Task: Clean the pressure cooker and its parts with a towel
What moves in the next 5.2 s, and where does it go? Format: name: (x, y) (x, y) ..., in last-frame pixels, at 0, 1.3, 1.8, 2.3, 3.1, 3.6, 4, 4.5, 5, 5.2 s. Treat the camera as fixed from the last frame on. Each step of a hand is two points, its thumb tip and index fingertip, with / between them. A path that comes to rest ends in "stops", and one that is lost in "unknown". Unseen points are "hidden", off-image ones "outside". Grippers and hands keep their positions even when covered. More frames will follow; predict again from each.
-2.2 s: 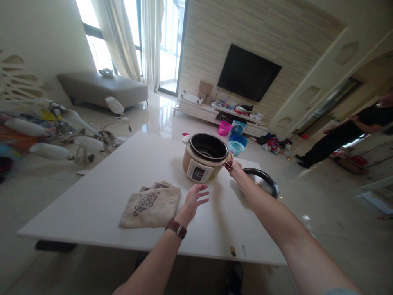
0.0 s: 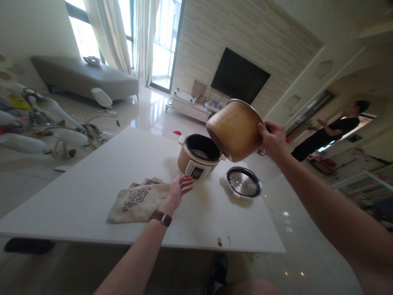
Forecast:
golden inner pot: (236, 130) (217, 249) (216, 220) (216, 221) (213, 209) (212, 201) (212, 201) (210, 200) stops
beige patterned towel: (139, 202) (139, 202) hidden hidden (227, 191) (233, 192) (231, 190) (228, 189) (228, 188) (225, 188)
left hand: (184, 177)/(188, 177) (223, 204)/(211, 214) (221, 201)/(212, 209) (215, 195)/(205, 208) (206, 187)/(194, 198) (199, 184)/(188, 192) stops
right hand: (255, 122)/(264, 135) (173, 194)/(175, 193) unknown

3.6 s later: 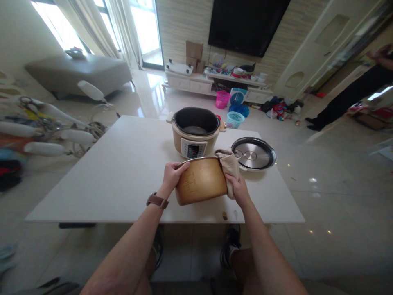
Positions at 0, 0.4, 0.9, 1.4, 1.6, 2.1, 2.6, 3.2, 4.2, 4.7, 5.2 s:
beige patterned towel: (229, 167) (226, 166) (221, 165) (220, 164) (215, 165) (230, 167) (230, 166) (214, 164) (231, 164) (218, 165) (228, 164)
left hand: (189, 163)/(179, 173) (190, 161)/(180, 172) (189, 162)/(177, 172) (189, 161)/(178, 172) (190, 161)/(178, 172) (189, 161)/(177, 172) (189, 161)/(176, 173) (192, 162)/(183, 173) (189, 162)/(187, 168) (196, 162)/(186, 172) (192, 163)/(183, 173)
right hand: (225, 174)/(223, 169) (221, 176)/(219, 165) (217, 177)/(218, 163) (218, 179)/(217, 163) (215, 184)/(211, 166) (225, 171)/(223, 168) (225, 171)/(223, 168) (211, 185)/(205, 165) (227, 170)/(226, 168) (215, 181)/(212, 163) (224, 172)/(224, 162)

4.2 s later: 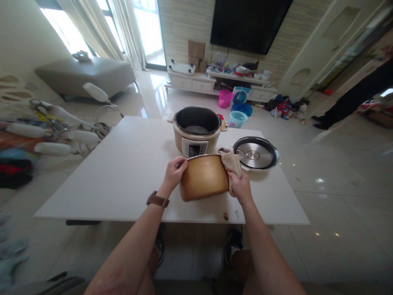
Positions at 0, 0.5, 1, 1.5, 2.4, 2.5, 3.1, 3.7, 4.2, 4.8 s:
golden inner pot: (204, 177) (199, 182) (204, 178) (204, 178) (205, 179) (205, 179) (207, 178) (205, 179) (207, 177) (198, 185)
beige patterned towel: (232, 164) (218, 165) (228, 163) (230, 165) (232, 166) (233, 166) (231, 162) (229, 163) (234, 165) (215, 163)
left hand: (190, 162)/(187, 168) (196, 162)/(187, 171) (192, 163)/(184, 173) (194, 163)/(184, 171) (191, 166)/(184, 175) (190, 167)/(183, 175) (201, 165)/(190, 172) (197, 167)/(191, 173) (194, 166)/(187, 170) (199, 165)/(192, 172)
right hand: (228, 170)/(227, 168) (215, 181)/(212, 163) (225, 172)/(225, 162) (227, 169)/(225, 168) (228, 170)/(226, 167) (229, 169)/(228, 168) (230, 170)/(227, 164) (226, 171)/(225, 161) (230, 169)/(228, 168) (215, 182)/(209, 163)

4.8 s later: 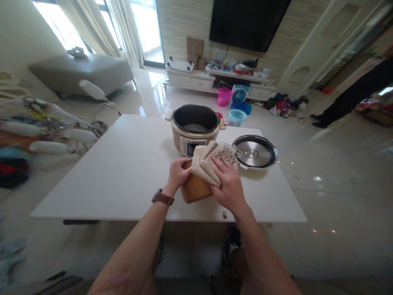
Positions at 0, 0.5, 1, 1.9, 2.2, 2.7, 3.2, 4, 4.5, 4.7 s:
golden inner pot: (196, 184) (203, 177) (210, 176) (201, 184) (207, 177) stops
beige patterned towel: (213, 162) (227, 160) (236, 162) (214, 161) (227, 160) (235, 163) (230, 160) (233, 162) (234, 163) (226, 160)
right hand: (213, 180)/(207, 162) (224, 167)/(223, 159) (232, 166)/(231, 163) (213, 179)/(205, 160) (226, 168)/(225, 157) (232, 167)/(231, 164) (228, 169)/(227, 160) (230, 168)/(228, 164) (231, 167)/(229, 164) (225, 172)/(224, 159)

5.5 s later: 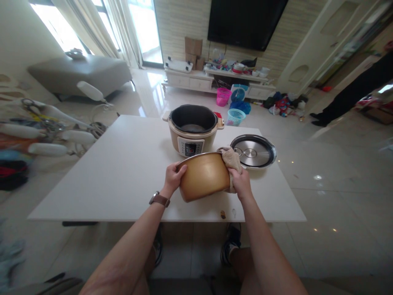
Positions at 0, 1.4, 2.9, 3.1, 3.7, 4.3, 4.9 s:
golden inner pot: (204, 176) (204, 177) (201, 177) (196, 183) (205, 177) stops
beige patterned towel: (232, 162) (231, 162) (219, 159) (211, 161) (232, 162) (231, 160) (222, 159)
left hand: (187, 165)/(182, 173) (188, 166)/(182, 173) (195, 163)/(188, 170) (194, 164)/(189, 170) (189, 166)/(183, 173) (197, 164)/(188, 170) (197, 165)/(190, 171)
right hand: (228, 167)/(227, 166) (227, 167)/(226, 166) (218, 173)/(215, 159) (211, 180)/(204, 163) (228, 166)/(227, 164) (228, 167)/(227, 160) (222, 171)/(220, 158)

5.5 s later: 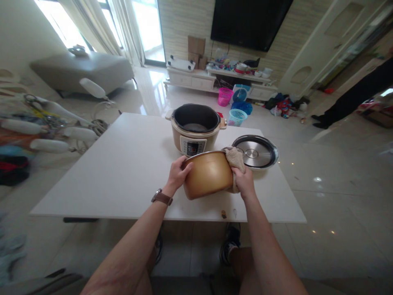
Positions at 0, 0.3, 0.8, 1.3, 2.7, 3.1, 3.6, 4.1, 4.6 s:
golden inner pot: (208, 175) (208, 175) (203, 179) (207, 174) (207, 174) (208, 174) (198, 185) (206, 175) (208, 173)
beige patterned towel: (235, 162) (233, 160) (219, 160) (235, 162) (233, 161) (234, 162) (212, 161) (228, 157) (235, 161)
right hand: (232, 167)/(231, 163) (230, 167)/(229, 160) (219, 175)/(214, 159) (231, 166)/(230, 163) (230, 167)/(229, 162) (232, 167)/(231, 164) (213, 180)/(205, 161) (227, 166)/(225, 157) (232, 165)/(231, 162)

